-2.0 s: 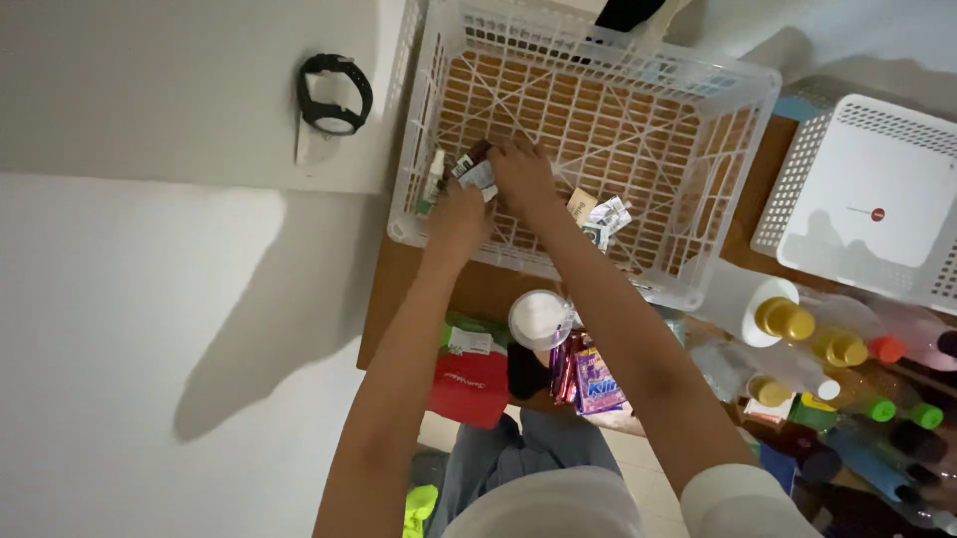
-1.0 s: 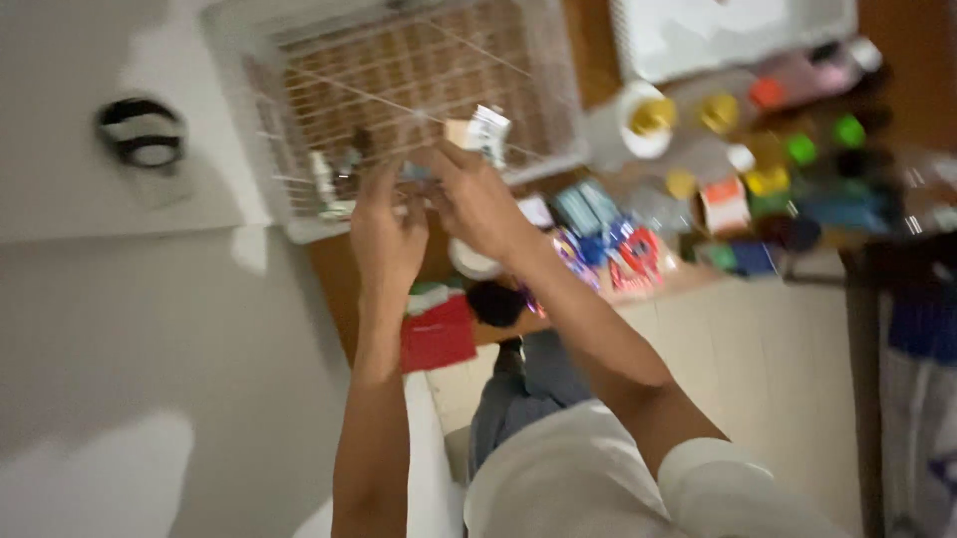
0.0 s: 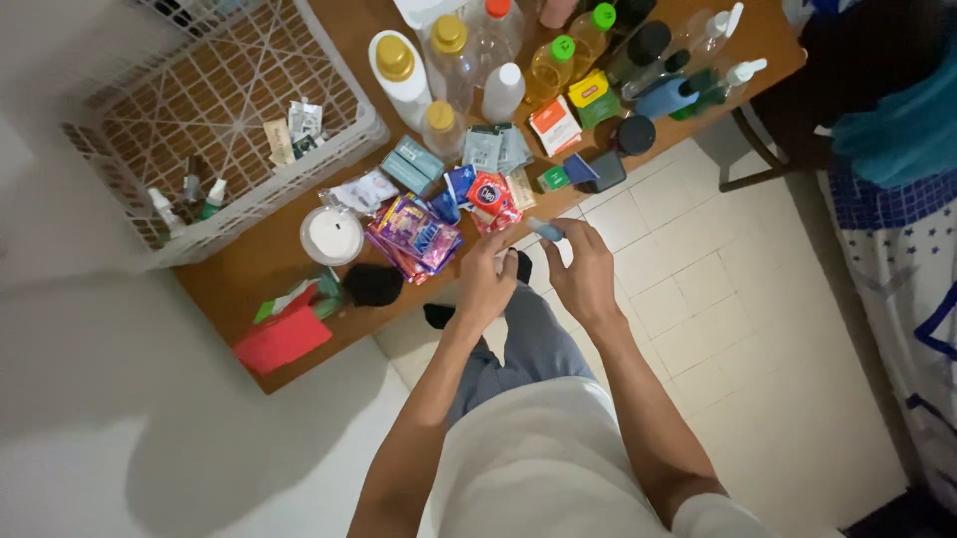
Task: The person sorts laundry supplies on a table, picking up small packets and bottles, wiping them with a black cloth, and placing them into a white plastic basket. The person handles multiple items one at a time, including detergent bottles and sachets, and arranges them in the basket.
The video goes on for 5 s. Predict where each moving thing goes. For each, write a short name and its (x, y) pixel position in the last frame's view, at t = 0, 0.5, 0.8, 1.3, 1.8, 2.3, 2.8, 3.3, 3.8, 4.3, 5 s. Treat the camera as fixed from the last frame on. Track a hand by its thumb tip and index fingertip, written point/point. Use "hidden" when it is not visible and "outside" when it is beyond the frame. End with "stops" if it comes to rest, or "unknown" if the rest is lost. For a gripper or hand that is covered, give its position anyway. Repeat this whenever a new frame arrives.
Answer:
small light blue bottle: (546, 230) (562, 210) (558, 207) (558, 204) (546, 208) stops
small green bottle with white cap: (212, 199) (212, 199) (212, 199) (212, 199) (212, 199) (212, 199) (212, 199) (189, 199) (153, 199) (400, 286) (479, 273)
left hand: (513, 251)/(512, 225) (544, 238)/(540, 215) (554, 235)/(550, 210) (557, 232)/(550, 203) (535, 250)/(527, 218) (292, 281)/(271, 251) (128, 225)/(124, 212) (169, 226)/(171, 224) (128, 223)/(111, 197) (377, 306)/(377, 275) (473, 291)/(471, 258)
right hand: (544, 242)/(553, 222) (570, 218)/(575, 199) (573, 219)/(570, 201) (575, 216)/(570, 192) (567, 223)/(569, 200) (322, 274)/(307, 254) (143, 191)/(131, 184) (190, 197)/(183, 199) (141, 213)/(122, 192) (383, 301)/(387, 276) (474, 277)/(479, 259)

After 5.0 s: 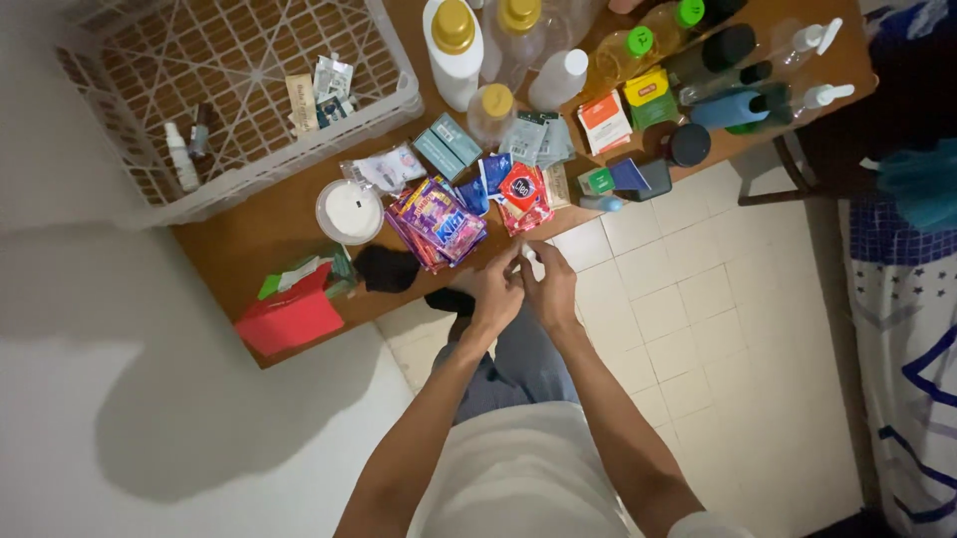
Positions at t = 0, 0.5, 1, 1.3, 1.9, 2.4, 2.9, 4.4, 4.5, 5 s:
small green bottle with white cap: (528, 256) (498, 238) (492, 227) stops
small dark brown bottle: (200, 131) (200, 131) (200, 131) (200, 131) (200, 131) (201, 120) (201, 105) (502, 244) (501, 242) (501, 224)
left hand: (518, 273)/(520, 238) (496, 258)/(490, 228) (488, 254)/(482, 225) (457, 266)/(454, 228) (170, 145)/(156, 123) (200, 143)/(194, 139) (165, 114)/(158, 91) (496, 269)/(492, 247) (496, 269)/(491, 245) (487, 282)/(481, 256)
right hand: (524, 259)/(532, 241) (499, 245)/(501, 221) (490, 233)/(494, 213) (478, 249)/(488, 214) (190, 117)/(176, 105) (207, 113)/(181, 108) (185, 98)/(174, 80) (495, 251)/(500, 231) (493, 253)/(501, 230) (494, 255)/(518, 231)

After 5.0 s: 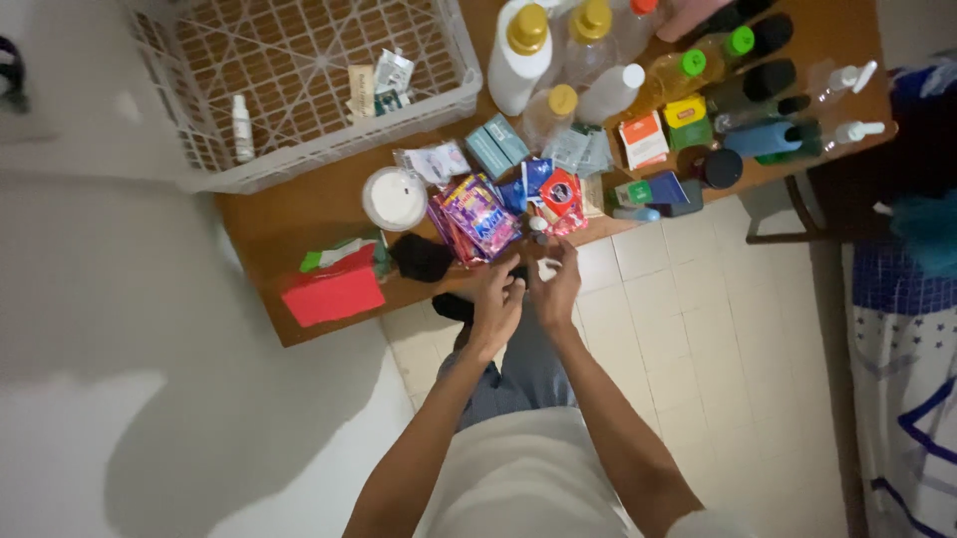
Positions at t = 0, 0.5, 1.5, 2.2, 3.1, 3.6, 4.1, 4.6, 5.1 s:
small white spray bottle: (242, 129) (242, 129) (234, 90) (364, 171) (605, 243) (608, 241) (607, 233) (602, 207) (602, 207)
left hand: (520, 282)/(515, 257) (275, 164)/(269, 142) (209, 78)/(209, 84) (347, 169)/(345, 155) (604, 260)/(606, 234) (605, 251)/(607, 219) (609, 255)/(607, 214) (483, 239)/(486, 215) (201, 110)/(198, 82)
right hand: (528, 257)/(554, 236) (346, 176)/(348, 165) (249, 118)/(258, 111) (358, 192)/(378, 165) (600, 248)/(613, 229) (598, 238)/(616, 222) (594, 241)/(617, 229) (536, 237)/(540, 228) (259, 80)/(250, 70)

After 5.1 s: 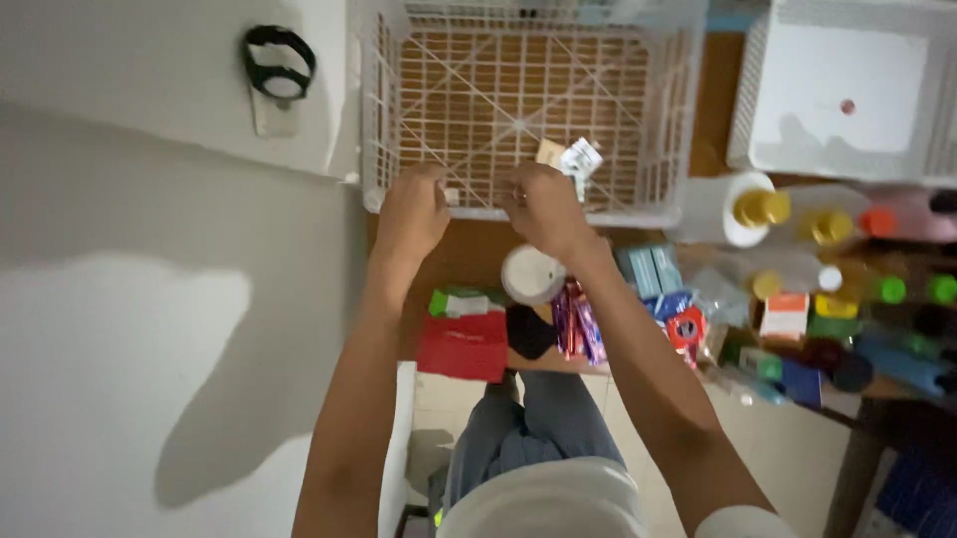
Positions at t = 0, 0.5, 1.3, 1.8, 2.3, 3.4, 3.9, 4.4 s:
small translucent white container: (450, 196) (479, 204) (549, 225) (614, 434) (640, 406) (636, 373) stops
left hand: (434, 191)/(442, 166) (429, 193)/(422, 189) (526, 246)/(538, 211) (602, 454)/(609, 431) (619, 425)/(638, 402) (600, 391)/(616, 368) (560, 171)/(558, 153) (550, 171)/(551, 155)
right hand: (504, 193)/(498, 179) (440, 203)/(439, 186) (556, 252)/(562, 213) (610, 454)/(634, 428) (641, 416)/(661, 411) (637, 415)/(650, 404) (617, 164)/(617, 151) (590, 159)/(583, 139)

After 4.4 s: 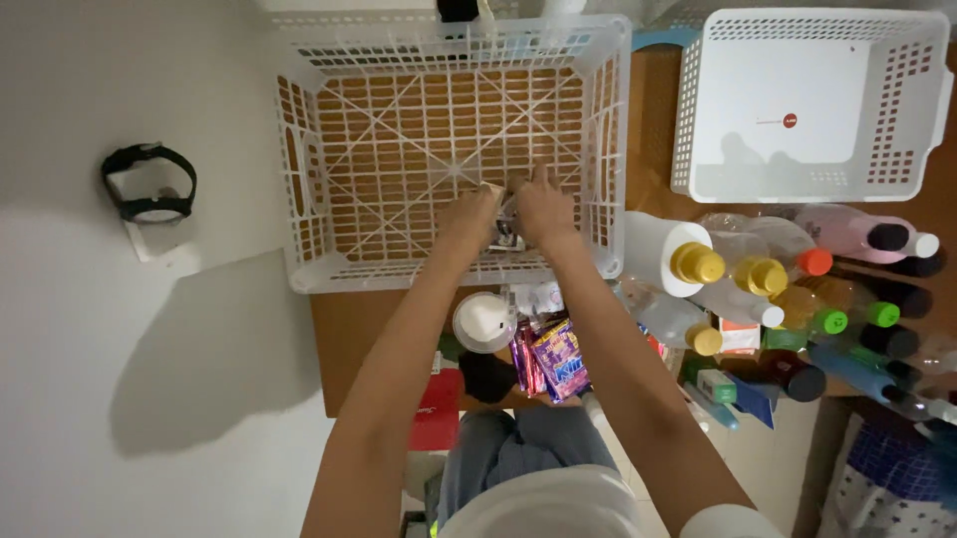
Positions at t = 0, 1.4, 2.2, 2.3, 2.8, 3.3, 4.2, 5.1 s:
silver-white printed sachet: (508, 209) (559, 438) (552, 393) hidden hidden hidden hidden hidden
beige sachet: (492, 193) (492, 193) (492, 193) (492, 193) (468, 215) (464, 214) (576, 379) hidden
left hand: (484, 222)/(484, 202) (542, 431)/(540, 414) (540, 383)/(537, 373) (518, 347)/(516, 334) (464, 203)/(454, 190) (471, 206)/(459, 185) (572, 398)/(566, 388) (510, 315)/(511, 299)
right hand: (522, 207)/(513, 186) (578, 468)/(585, 443) (575, 411)/(572, 389) (566, 365)/(564, 344) (482, 225)/(466, 186) (469, 209)/(474, 186) (584, 447)/(610, 421) (578, 370)/(581, 351)

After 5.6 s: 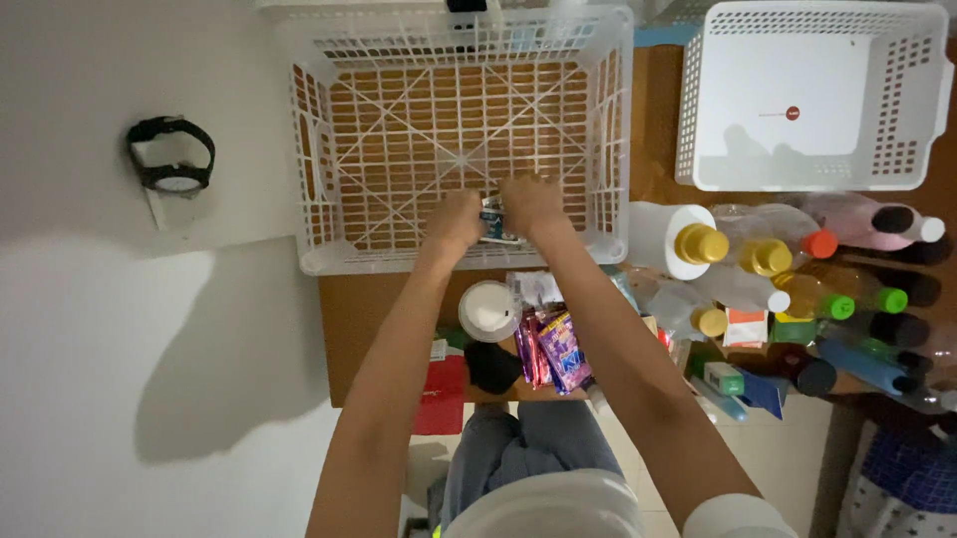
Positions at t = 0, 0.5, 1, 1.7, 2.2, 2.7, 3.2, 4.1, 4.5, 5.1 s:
teal and white sachet: (496, 224) (491, 208) (522, 319) (596, 358) (575, 345) (575, 345) (575, 345) (575, 345) hidden hidden
white sachet with dark label: (503, 214) (503, 214) (503, 214) (503, 214) (503, 214) (503, 214) (495, 213) (523, 293) (583, 377) (605, 359)
left hand: (477, 223)/(474, 213) (478, 207)/(475, 205) (507, 326)/(506, 295) (584, 363)/(583, 351) (582, 388)/(581, 354) (481, 223)/(475, 203) (472, 217)/(472, 193) (500, 306)/(494, 293) (558, 386)/(554, 363) (579, 357)/(571, 334)
right hand: (513, 219)/(511, 193) (510, 231)/(508, 221) (545, 366)/(544, 360) (634, 416)/(632, 400) (626, 413)/(622, 397) (533, 226)/(529, 209) (520, 206)/(510, 172) (554, 297)/(568, 278) (611, 395)/(624, 377) (645, 396)/(654, 376)

